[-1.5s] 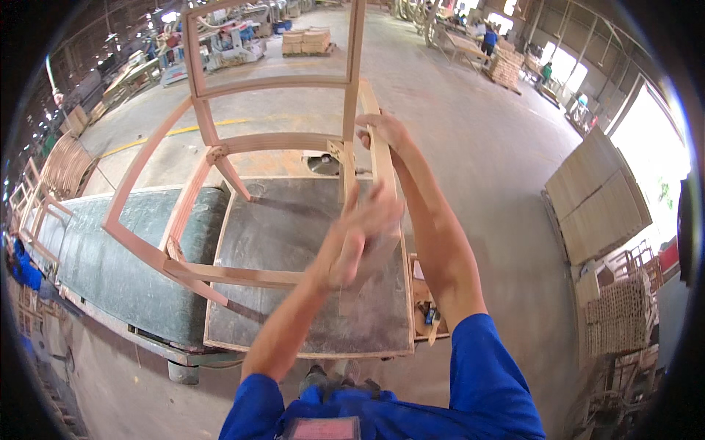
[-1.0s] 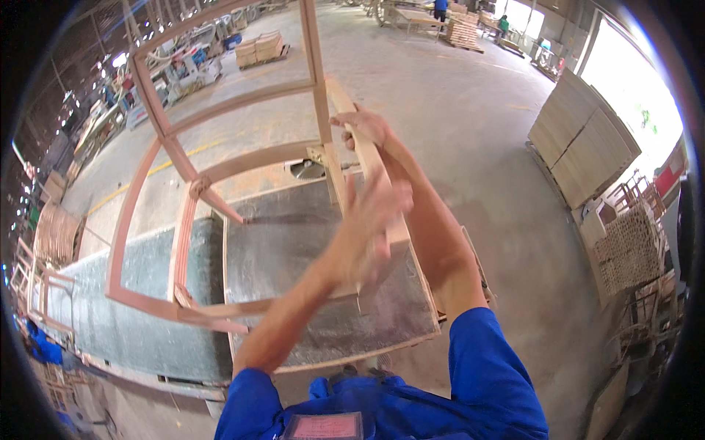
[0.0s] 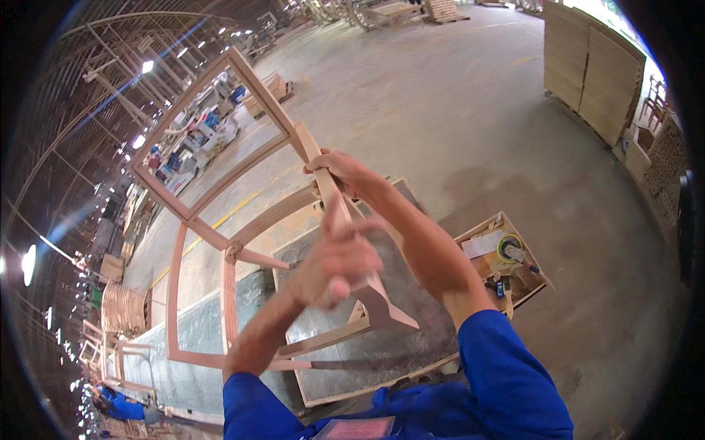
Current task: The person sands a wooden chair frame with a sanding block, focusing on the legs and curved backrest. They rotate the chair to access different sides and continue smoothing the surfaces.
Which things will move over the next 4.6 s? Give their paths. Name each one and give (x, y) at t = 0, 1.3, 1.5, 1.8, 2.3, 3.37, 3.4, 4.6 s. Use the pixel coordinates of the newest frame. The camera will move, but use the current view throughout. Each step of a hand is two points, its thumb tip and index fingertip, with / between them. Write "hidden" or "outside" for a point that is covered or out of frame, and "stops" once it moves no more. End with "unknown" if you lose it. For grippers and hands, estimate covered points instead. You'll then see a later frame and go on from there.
wooden armchair frame: (264, 225) (256, 235) (261, 239) (270, 245) (273, 252) (274, 261) (274, 260) (277, 254)
pale purple sandpaper sheet: (347, 275) (338, 228) hidden hidden hidden (377, 276) (374, 276) (383, 268)
left hand: (340, 274)/(368, 257) (323, 284)/(333, 210) (343, 322)/(348, 238) (401, 332)/(369, 275) (429, 330)/(407, 292) (376, 290)/(373, 270) (373, 292)/(370, 274) (380, 286)/(380, 260)
right hand: (302, 170)/(302, 164) (308, 168)/(303, 160) (314, 164)/(309, 159) (319, 160)/(315, 156) (322, 157)/(316, 155) (320, 151)/(313, 154) (320, 152)/(314, 154) (324, 147)/(319, 151)

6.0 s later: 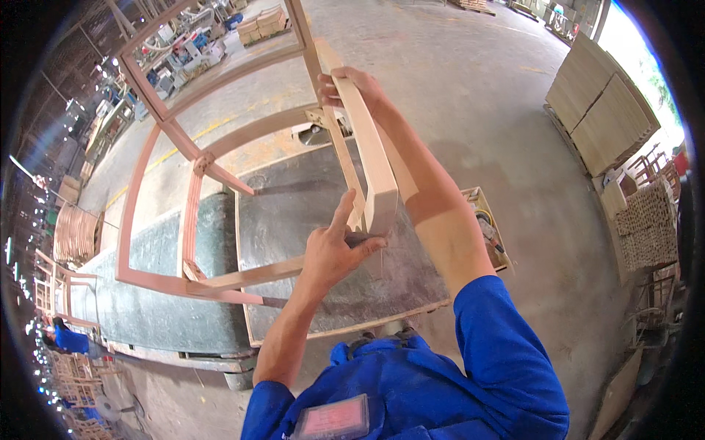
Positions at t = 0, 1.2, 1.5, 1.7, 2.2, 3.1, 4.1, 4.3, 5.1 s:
wooden armchair frame: (253, 159) (269, 141) (261, 145) (261, 150) (263, 139) (267, 145) (252, 136) stops
pale purple sandpaper sheet: (357, 236) (439, 201) (376, 236) (367, 202) (380, 232) (371, 239) (379, 215) (370, 214) (391, 201)
left hand: (387, 239)/(348, 180) (354, 221)/(346, 208) (345, 239)/(333, 242) (338, 248)/(327, 248) (345, 244)/(332, 245) (347, 247)/(334, 238) (331, 244)/(317, 248) (318, 254)/(309, 252) (320, 256)/(312, 239)
right hand: (331, 69)/(323, 73) (438, 199)/(455, 163) (375, 231)/(391, 209) (371, 215)/(389, 188) (381, 230)/(398, 204) (371, 233)/(389, 214) (382, 220)/(367, 203) (377, 221)/(366, 197) (381, 201)/(381, 187)

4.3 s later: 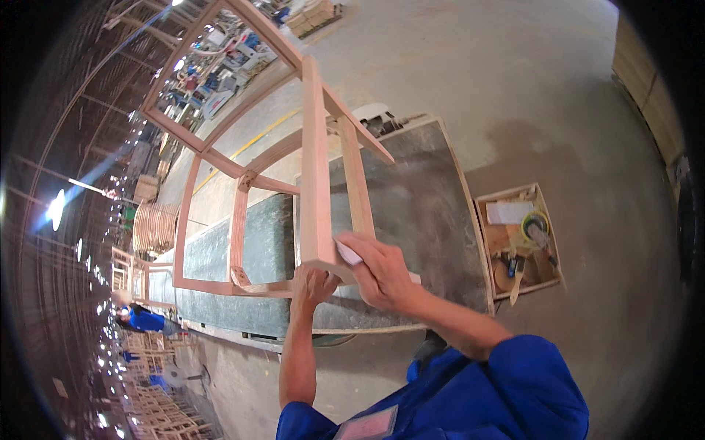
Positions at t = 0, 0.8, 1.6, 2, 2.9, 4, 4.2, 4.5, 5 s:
wooden armchair frame: (270, 170) (268, 166) (262, 187) (267, 195) (271, 191) (270, 175) (268, 173) (273, 166) (274, 156)
pale purple sandpaper sheet: (348, 253) (353, 249) (357, 218) (362, 182) (362, 184) (343, 126) (347, 229) (324, 115) (324, 136)
left hand: (338, 267)/(332, 264) (341, 269)/(334, 252) (349, 263)/(339, 254) (354, 252)/(342, 247) (351, 254)/(338, 254) (349, 259)/(336, 249) (350, 260)/(337, 251) (349, 257)/(340, 251) (338, 265)/(337, 258)
right hand: (358, 258)/(342, 237) (345, 248)/(338, 237) (344, 190)/(334, 196) (359, 168)/(348, 180) (353, 177)/(352, 189) (351, 149)/(342, 136) (360, 208)/(329, 189) (346, 119)/(317, 100) (355, 151)/(327, 120)

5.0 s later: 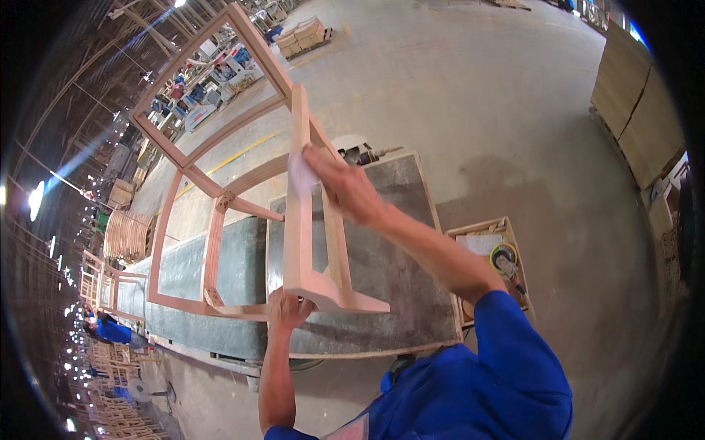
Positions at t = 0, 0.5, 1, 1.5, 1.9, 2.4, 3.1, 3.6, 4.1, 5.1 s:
wooden armchair frame: (251, 187) (250, 196) (246, 200) (245, 195) (245, 192) (247, 190) (238, 207) (224, 278) (246, 259) (210, 278)
pale purple sandpaper sheet: (302, 174) (326, 244) (326, 211) (323, 228) (319, 250) (318, 231) (272, 98) (264, 310) (315, 376) (298, 332)
left hand: (308, 297)/(307, 290) (313, 295)/(308, 288) (312, 294)/(304, 289) (308, 300)/(300, 299) (303, 302)/(301, 297) (307, 299)/(303, 294) (294, 288)/(289, 272) (271, 315)/(258, 295) (323, 383)/(313, 376) (302, 353)/(299, 344)
right hand: (329, 190)/(305, 159) (314, 232)/(308, 237) (311, 202)/(305, 206) (308, 218)/(301, 223) (304, 234)/(296, 243) (306, 227)/(295, 230) (291, 102)/(295, 107) (273, 264)/(277, 248) (292, 230)/(311, 218) (334, 276)/(315, 253)

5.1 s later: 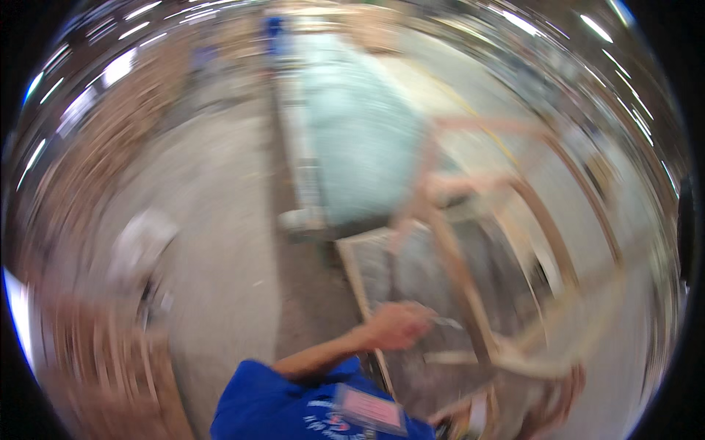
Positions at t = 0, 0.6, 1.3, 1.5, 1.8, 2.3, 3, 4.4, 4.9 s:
wooden armchair frame: (518, 242) (552, 250) (563, 250) (565, 255) (569, 258) (559, 256) (571, 264) (559, 269) (557, 282)
pale purple sandpaper sheet: (443, 321) (453, 338) (458, 325) (464, 330) (474, 341) (474, 342) (488, 354) (513, 373) (514, 372)
left hand: (419, 329)/(425, 320) (445, 334)/(456, 328) (452, 323)/(461, 318) (456, 329)/(466, 323) (465, 338)/(477, 332) (465, 340)/(476, 334) (479, 349)/(499, 339) (494, 363)/(522, 365) (499, 362)/(527, 361)
right hand: (549, 381)/(564, 365) (588, 346)/(585, 332) (534, 376)/(544, 373) (534, 374)/(545, 365) (532, 370)/(547, 369) (509, 361)/(539, 369) (571, 373)/(574, 368) (601, 291)/(577, 303) (601, 295)/(579, 303)

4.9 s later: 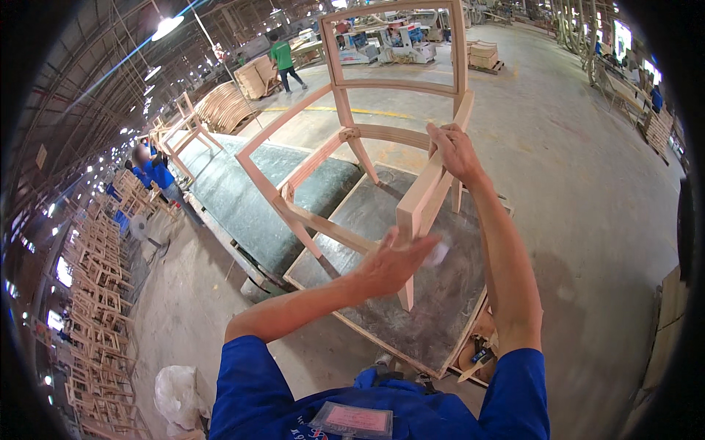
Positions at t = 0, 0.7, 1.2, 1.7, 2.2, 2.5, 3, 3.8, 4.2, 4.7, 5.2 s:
wooden armchair frame: (369, 163) (375, 160) (369, 153) (374, 138) (364, 146) (368, 149) (362, 150) (372, 150) (367, 153) (376, 154) (350, 145)
pale purple sandpaper sheet: (434, 254) (427, 245) (416, 242) (434, 190) (445, 170) (438, 195) (431, 229) (425, 191) (372, 222) (349, 286) (336, 284)
left hand: (411, 258)/(432, 235) (412, 248)/(428, 239) (416, 233)/(427, 231) (423, 181)/(441, 197) (439, 160)/(459, 178) (426, 183)/(446, 208) (434, 239)/(442, 216) (413, 204)/(424, 180) (363, 234)/(379, 220) (340, 286)/(350, 275) (330, 284)/(339, 280)
right hand: (433, 126)/(436, 152) (428, 129)/(434, 152) (445, 112)/(446, 134) (446, 105)/(444, 131) (462, 109)/(451, 117) (469, 106)/(457, 118) (463, 104)/(458, 129) (460, 107)/(457, 128) (456, 107)/(452, 127) (449, 108)/(452, 128) (414, 193)/(418, 195)

